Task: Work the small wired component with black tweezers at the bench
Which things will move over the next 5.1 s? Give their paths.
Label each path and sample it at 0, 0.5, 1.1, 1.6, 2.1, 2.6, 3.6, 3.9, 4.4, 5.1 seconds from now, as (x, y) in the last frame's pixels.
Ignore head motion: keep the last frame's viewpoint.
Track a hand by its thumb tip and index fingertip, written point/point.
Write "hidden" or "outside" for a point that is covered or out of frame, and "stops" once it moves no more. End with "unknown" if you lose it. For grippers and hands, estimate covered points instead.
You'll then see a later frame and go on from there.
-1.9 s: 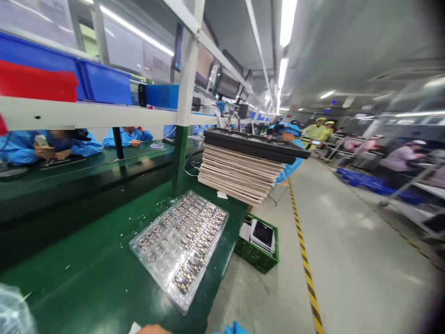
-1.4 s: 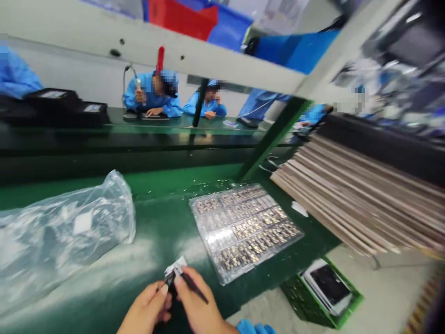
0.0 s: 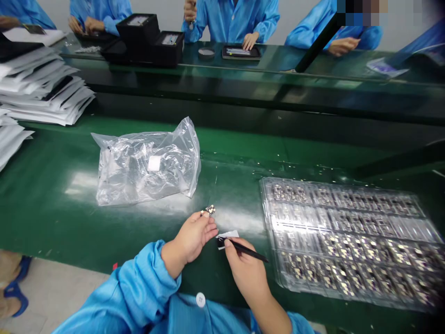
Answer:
black tweezers: (245, 249) (245, 250) (247, 250) (247, 246) (252, 242) (246, 242) (246, 239) (246, 239) (246, 240) (241, 247)
small circuit board with wire: (209, 212) (209, 212) (210, 212) (210, 212) (206, 222) (211, 233) stops
left hand: (209, 213)/(210, 216) (209, 213)/(210, 217) (208, 213)/(210, 217) (209, 213)/(210, 217) (207, 223)/(208, 229) (213, 236)/(215, 239) stops
right hand: (228, 241)/(224, 240) (228, 242)/(225, 240) (228, 241)/(226, 241) (228, 237)/(226, 239) (237, 234)/(233, 236) (230, 231)/(228, 235) (230, 227)/(227, 232) (230, 227)/(227, 232) (230, 228)/(226, 232) (227, 235)/(220, 236)

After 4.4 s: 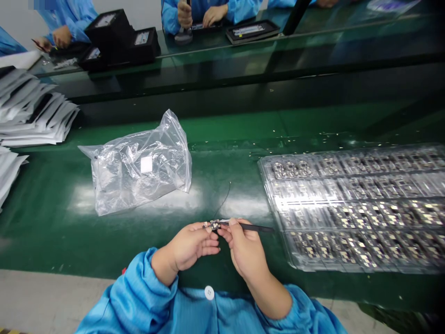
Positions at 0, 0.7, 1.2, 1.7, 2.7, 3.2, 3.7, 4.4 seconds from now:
black tweezers: (249, 227) (245, 236) (240, 244) (241, 244) (232, 234) stops
right hand: (230, 218)/(228, 222) (228, 225)/(223, 227) (221, 233)/(221, 229) (227, 235)/(229, 225) (218, 226)/(217, 221) stops

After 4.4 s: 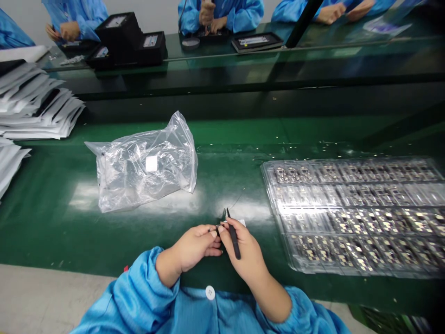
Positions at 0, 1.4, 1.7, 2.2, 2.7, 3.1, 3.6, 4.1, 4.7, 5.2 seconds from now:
left hand: (222, 232)/(225, 234) (220, 229)/(220, 234) (220, 229)/(220, 234) (220, 229)/(220, 234) (219, 230)/(220, 234) (217, 228)/(219, 233) (214, 225)/(218, 231) stops

